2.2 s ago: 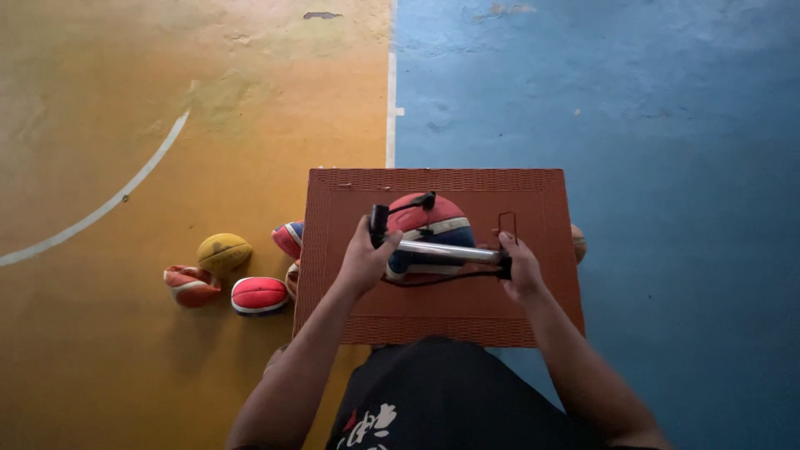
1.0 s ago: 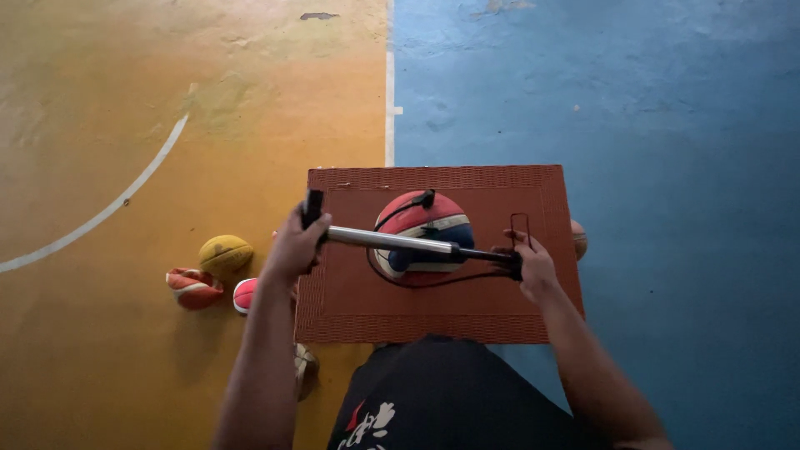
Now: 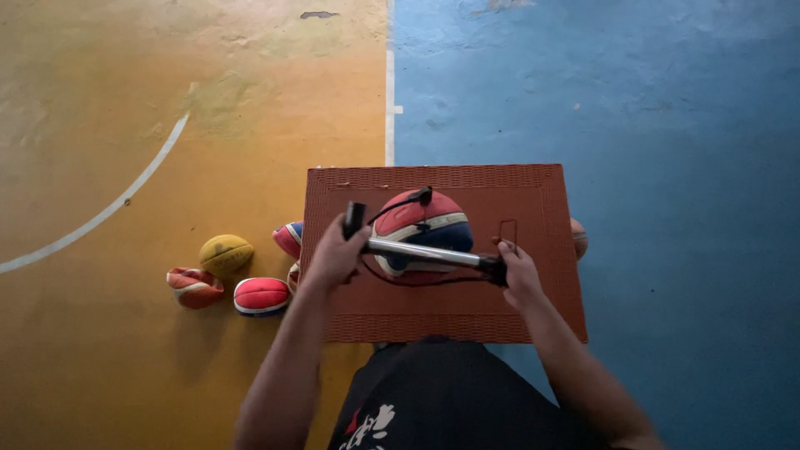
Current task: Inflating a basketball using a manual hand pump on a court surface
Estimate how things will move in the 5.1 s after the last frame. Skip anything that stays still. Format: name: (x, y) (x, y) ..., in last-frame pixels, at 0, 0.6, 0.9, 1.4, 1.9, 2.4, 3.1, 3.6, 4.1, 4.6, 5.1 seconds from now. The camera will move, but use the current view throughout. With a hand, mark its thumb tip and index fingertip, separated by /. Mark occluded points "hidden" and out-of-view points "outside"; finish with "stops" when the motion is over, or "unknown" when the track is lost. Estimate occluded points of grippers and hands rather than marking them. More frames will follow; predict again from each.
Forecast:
silver and black hand pump: (426, 252) (402, 249) (409, 247) (429, 251) (417, 252) (407, 252) (426, 251) (445, 276) (477, 282) (501, 266) (516, 242)
red, white and blue Molten basketball: (422, 234) (422, 234) (422, 234) (422, 234) (422, 234) (422, 234) (422, 234) (422, 234) (441, 216) (447, 233) (436, 257)
left hand: (373, 234)/(364, 233) (305, 218)/(298, 222) (328, 220)/(322, 224) (378, 228)/(370, 229) (359, 227)/(354, 229) (326, 225)/(317, 232) (377, 233)/(367, 231) (369, 220)/(366, 218) (425, 237)/(413, 198) (420, 253)/(410, 204) (415, 247)/(428, 213)
right hand: (500, 239)/(496, 239) (526, 250)/(518, 237) (517, 249)/(507, 235) (500, 236)/(488, 235) (494, 240)/(489, 243) (518, 250)/(511, 242) (481, 236)/(480, 238) (488, 263)/(495, 262) (516, 270)/(517, 263) (544, 267)/(542, 261) (561, 249)/(561, 243)

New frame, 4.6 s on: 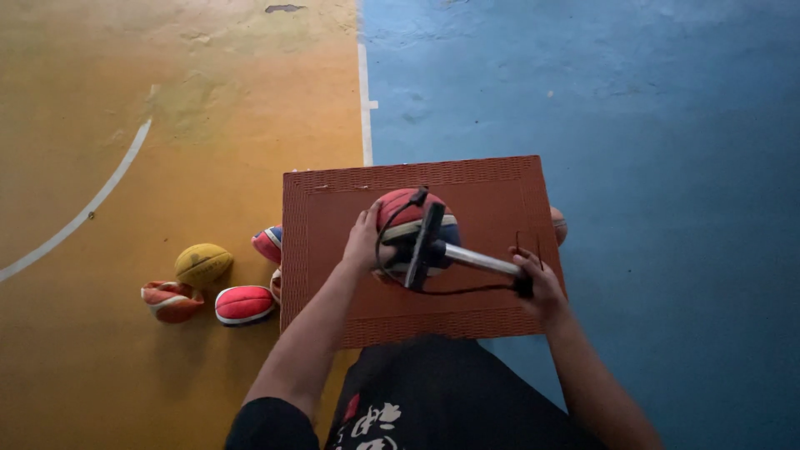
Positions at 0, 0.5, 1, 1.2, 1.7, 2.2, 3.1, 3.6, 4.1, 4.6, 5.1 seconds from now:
silver and black hand pump: (475, 259) (488, 233) (499, 217) (507, 215) (513, 218) (526, 207) (518, 208) (468, 227) (459, 228) (450, 231) (428, 238)
red, white and blue Molten basketball: (416, 234) (405, 257) (417, 254) (417, 262) (420, 268) (423, 258) (423, 255) (413, 242) (402, 250) (400, 264) (399, 270)
left hand: (394, 251)/(380, 202) (388, 245)/(399, 209) (410, 268)/(374, 237) (406, 260)/(376, 227) (398, 283)/(424, 241) (396, 314)/(422, 232) (393, 283)/(410, 231) (420, 286)/(406, 247) (423, 287)/(393, 242) (397, 269)/(387, 252) (368, 225)/(365, 234)
right hand: (517, 257)/(514, 251) (532, 239)/(531, 232) (544, 226)/(544, 221) (555, 228)/(553, 223) (561, 232)/(561, 225) (571, 229)/(566, 227) (589, 203)/(598, 189) (530, 201)/(538, 188) (517, 201)/(524, 190) (505, 202)/(510, 192) (492, 200)/(494, 201)

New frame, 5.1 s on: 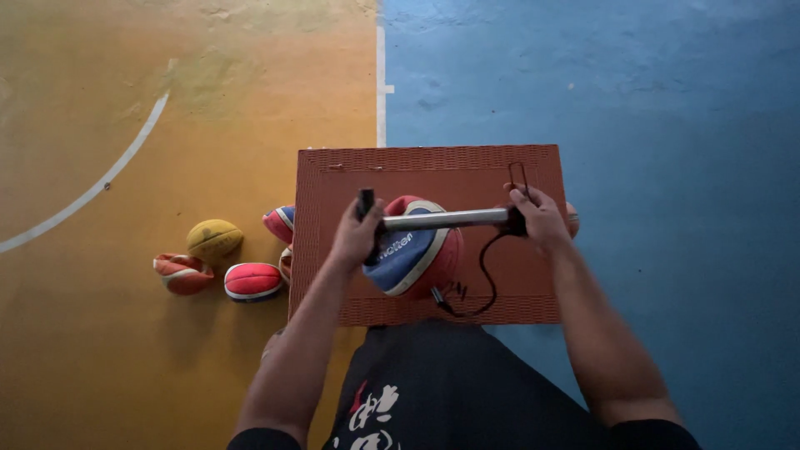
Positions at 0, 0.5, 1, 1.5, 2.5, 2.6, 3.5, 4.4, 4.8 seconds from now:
silver and black hand pump: (441, 220) (403, 210) (418, 218) (416, 220) (421, 210) (425, 212) (403, 202) (437, 208) (417, 200)
left hand: (384, 202)/(380, 212) (282, 185)/(284, 197) (352, 199)/(344, 210) (358, 197)/(348, 212) (356, 188)/(350, 200) (366, 189)/(362, 201) (296, 174)/(293, 186) (379, 182)/(372, 190) (324, 175)/(317, 186)
right hand: (508, 187)/(510, 188) (542, 190)/(535, 182) (498, 194)/(496, 190) (493, 193)/(488, 198) (500, 184)/(502, 186) (497, 183)/(489, 185) (533, 181)/(535, 185) (507, 183)/(497, 185) (538, 175)/(535, 178)

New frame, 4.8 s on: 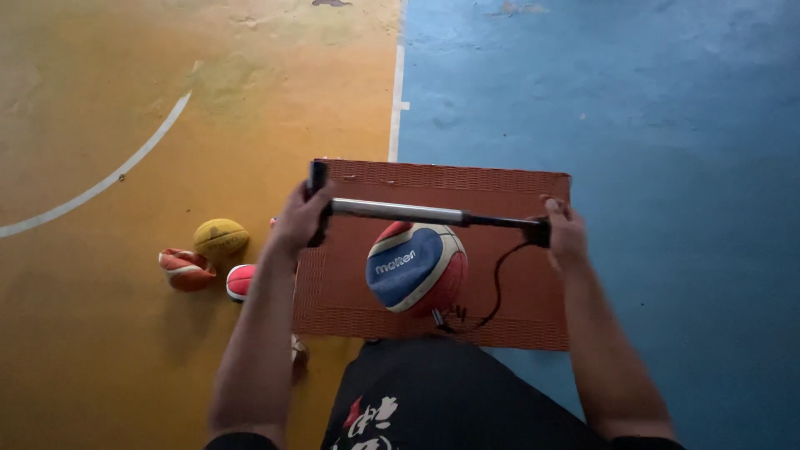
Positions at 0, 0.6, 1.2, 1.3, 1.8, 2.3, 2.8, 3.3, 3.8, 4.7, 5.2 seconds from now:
silver and black hand pump: (422, 215) (426, 217) (438, 225) (435, 222) (393, 216) (421, 224) (437, 231) (395, 222) (417, 226) (405, 226) (404, 223)
left hand: (332, 185)/(325, 194) (340, 190)/(334, 202) (377, 198)/(372, 210) (378, 197)/(371, 210) (282, 179)/(276, 189) (351, 191)/(342, 200) (387, 209)/(376, 218) (284, 187)/(277, 197) (347, 199)/(338, 210) (314, 194)/(305, 203) (315, 189)/(306, 198)
right hand: (544, 198)/(540, 200) (544, 198)/(539, 195) (510, 199)/(498, 201) (512, 199)/(500, 199) (531, 212)/(528, 207) (514, 221)/(504, 209) (506, 218)/(495, 208) (535, 217)/(532, 205) (519, 218)/(508, 208) stops

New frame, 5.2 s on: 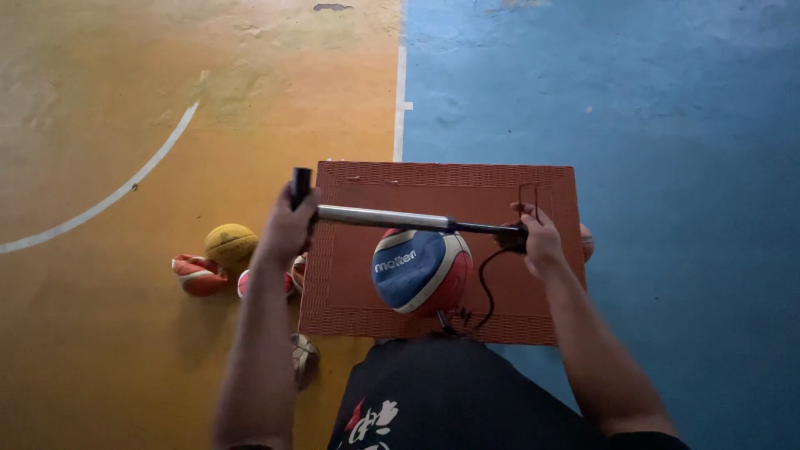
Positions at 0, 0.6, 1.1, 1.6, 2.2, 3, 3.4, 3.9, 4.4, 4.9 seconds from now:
silver and black hand pump: (408, 221) (444, 228) (405, 225) (398, 220) (438, 232) (392, 225) (428, 227) (435, 228) (387, 228) (415, 231)
left hand: (317, 189)/(309, 199) (391, 198)/(383, 210) (311, 196)/(305, 203) (298, 190)/(293, 202) (391, 209)/(378, 216) (286, 198)/(283, 215) (367, 207)/(355, 216) (383, 207)/(374, 217) (276, 203)/(271, 219) (349, 207)/(337, 219)
right hand: (524, 213)/(512, 202) (507, 215)/(496, 208) (529, 214)/(523, 206) (528, 211)/(517, 205) (507, 211)/(496, 208) (530, 210)/(520, 205) (521, 211)/(510, 204) (518, 210)/(509, 204) (531, 213)/(524, 208) (508, 217)/(499, 211)

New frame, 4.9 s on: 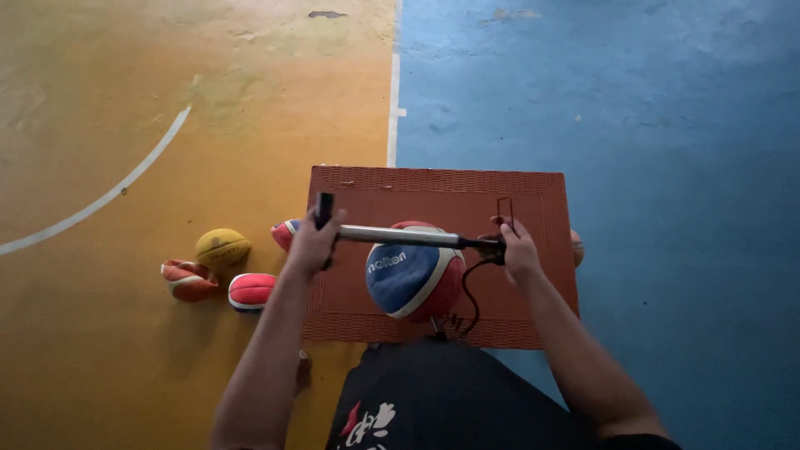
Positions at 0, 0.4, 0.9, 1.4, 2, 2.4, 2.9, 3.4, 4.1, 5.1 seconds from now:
silver and black hand pump: (411, 238) (433, 239) (390, 235) (402, 235) (436, 237) (400, 237) (411, 240) (436, 242) (393, 235) (424, 234)
left hand: (345, 214)/(333, 225) (379, 212)/(368, 227) (288, 209)/(283, 226) (318, 209)/(309, 223) (379, 211)/(374, 226) (304, 212)/(298, 231) (333, 218)/(324, 234) (380, 215)/(371, 229) (290, 209)/(285, 224) (353, 215)/(347, 225)
right hand: (503, 224)/(494, 219) (496, 218)/(485, 214) (525, 217)/(520, 211) (511, 220)/(499, 213) (504, 216)/(495, 211) (528, 214)/(528, 208) (518, 222)/(508, 214) (503, 221)/(493, 217) (532, 218)/(525, 211) (521, 217)/(521, 213)

